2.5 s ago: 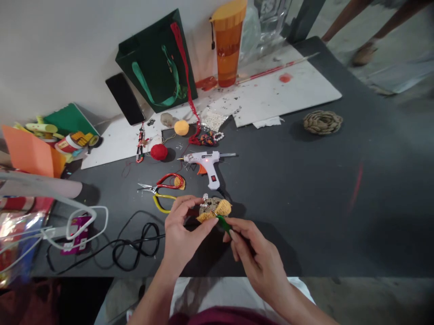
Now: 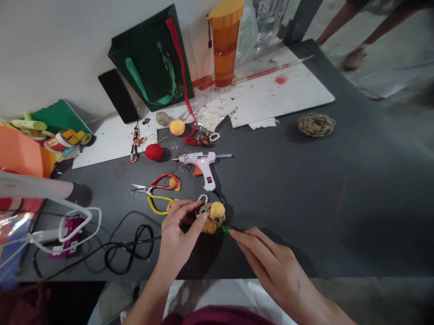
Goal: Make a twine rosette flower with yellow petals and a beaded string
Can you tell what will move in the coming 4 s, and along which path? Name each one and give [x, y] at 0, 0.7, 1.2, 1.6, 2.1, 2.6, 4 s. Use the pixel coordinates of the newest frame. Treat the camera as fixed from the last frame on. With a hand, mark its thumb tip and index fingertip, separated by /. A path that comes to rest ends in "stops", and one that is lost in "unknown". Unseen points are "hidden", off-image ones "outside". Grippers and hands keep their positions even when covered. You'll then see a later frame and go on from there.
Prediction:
green-handled awl: [227, 230] [227, 228] [226, 227] [226, 230] [235, 225] stops
beaded string: [202, 198] [202, 198] [202, 198] [195, 200] [193, 198] [178, 187] [194, 191]
left hand: [202, 213]/[203, 204] [199, 215]/[201, 207] [202, 214]/[204, 206] [185, 204]/[190, 200] [174, 192]/[190, 201] [171, 188]/[179, 183] [196, 215]/[203, 209]
right hand: [245, 244]/[228, 235] [241, 241]/[225, 230] [234, 236]/[220, 223] [230, 234]/[219, 223] [212, 214]/[197, 198] [176, 190]/[178, 194] [195, 153]/[208, 162]

